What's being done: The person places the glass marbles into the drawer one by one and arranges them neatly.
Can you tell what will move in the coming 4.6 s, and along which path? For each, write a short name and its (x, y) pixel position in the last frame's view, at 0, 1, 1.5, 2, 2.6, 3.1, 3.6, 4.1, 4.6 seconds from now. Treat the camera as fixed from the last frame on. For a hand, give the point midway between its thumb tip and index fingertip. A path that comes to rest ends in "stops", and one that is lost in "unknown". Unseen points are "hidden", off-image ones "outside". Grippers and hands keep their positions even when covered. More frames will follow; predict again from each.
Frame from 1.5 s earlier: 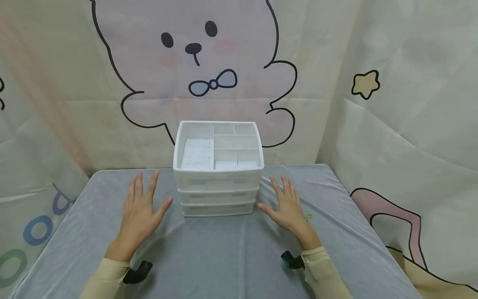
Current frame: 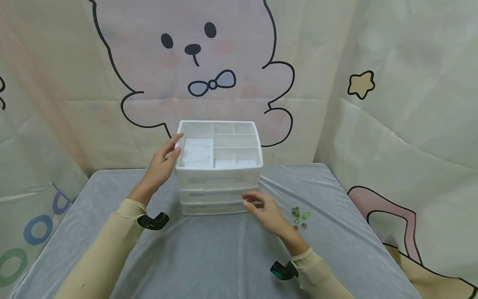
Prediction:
clear plastic drawer: (218, 183) (218, 183) (217, 184) (217, 186) (217, 191) (218, 195) (219, 196) (217, 199) (218, 202)
right hand: (246, 200) (221, 187) (222, 184) (222, 187) (222, 194) (222, 199) (223, 202) (222, 205) (223, 212)

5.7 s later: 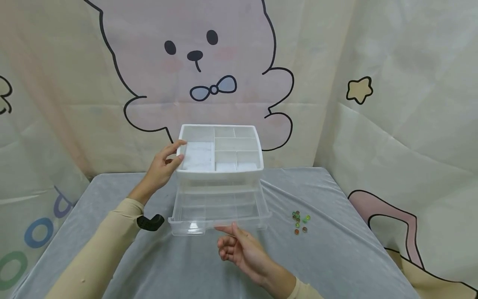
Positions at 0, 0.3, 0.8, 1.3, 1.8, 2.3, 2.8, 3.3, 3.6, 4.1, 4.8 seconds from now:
right hand: (225, 226) (225, 227) (230, 238) (249, 245) (280, 230) (301, 205) (315, 196) (315, 201) (315, 209) (313, 215) (312, 217)

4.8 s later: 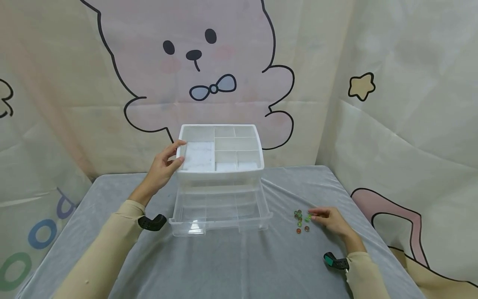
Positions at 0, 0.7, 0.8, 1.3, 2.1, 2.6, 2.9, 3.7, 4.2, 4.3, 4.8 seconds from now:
yellow-green glass marble: (309, 217) (309, 216) (309, 216) (309, 216) (311, 204) (306, 198) (302, 196) (288, 191) (275, 189) (271, 190) (260, 195)
right hand: (314, 216) (314, 217) (314, 218) (314, 219) (315, 205) (311, 200) (306, 197) (293, 192) (278, 192) (276, 192) (266, 197)

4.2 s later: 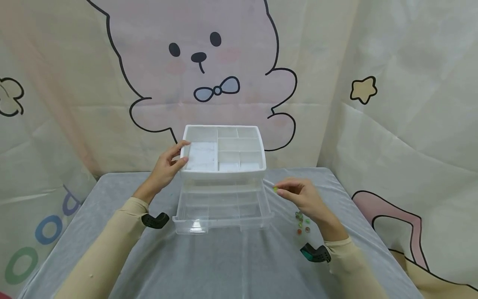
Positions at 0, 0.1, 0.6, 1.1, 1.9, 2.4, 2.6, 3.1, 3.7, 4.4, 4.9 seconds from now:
yellow-green glass marble: (276, 189) (272, 190) (261, 194) (258, 198) (261, 221) stops
right hand: (279, 192) (277, 193) (267, 197) (264, 200) (265, 203) (278, 193) (282, 192) (292, 192) (304, 196) (309, 202) (312, 206)

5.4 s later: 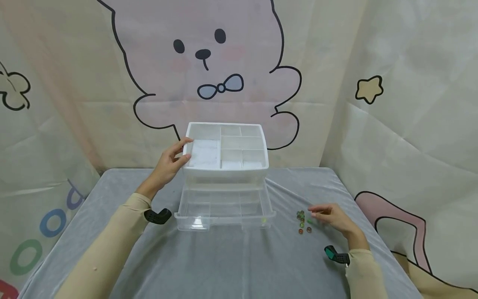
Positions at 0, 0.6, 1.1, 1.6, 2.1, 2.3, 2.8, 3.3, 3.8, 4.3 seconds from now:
green glass marble: (309, 221) (309, 221) (309, 221) (308, 221) (310, 219) (311, 219) (309, 207) (305, 199) (299, 196) (287, 194)
right hand: (315, 214) (313, 218) (313, 221) (313, 222) (314, 221) (315, 219) (312, 207) (309, 201) (303, 198) (292, 196)

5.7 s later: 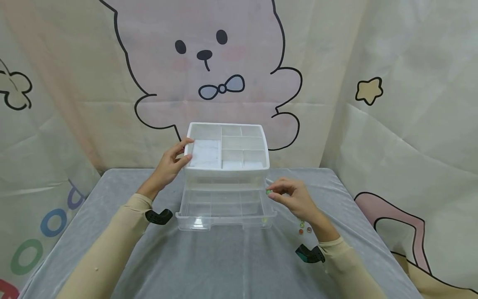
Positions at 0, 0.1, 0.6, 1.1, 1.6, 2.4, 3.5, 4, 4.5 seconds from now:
green glass marble: (269, 193) (267, 193) (261, 196) (257, 199) (256, 203) (256, 208) (262, 222) stops
right hand: (272, 194) (270, 195) (265, 198) (261, 202) (261, 207) (260, 211) (280, 192) (291, 194) (300, 196)

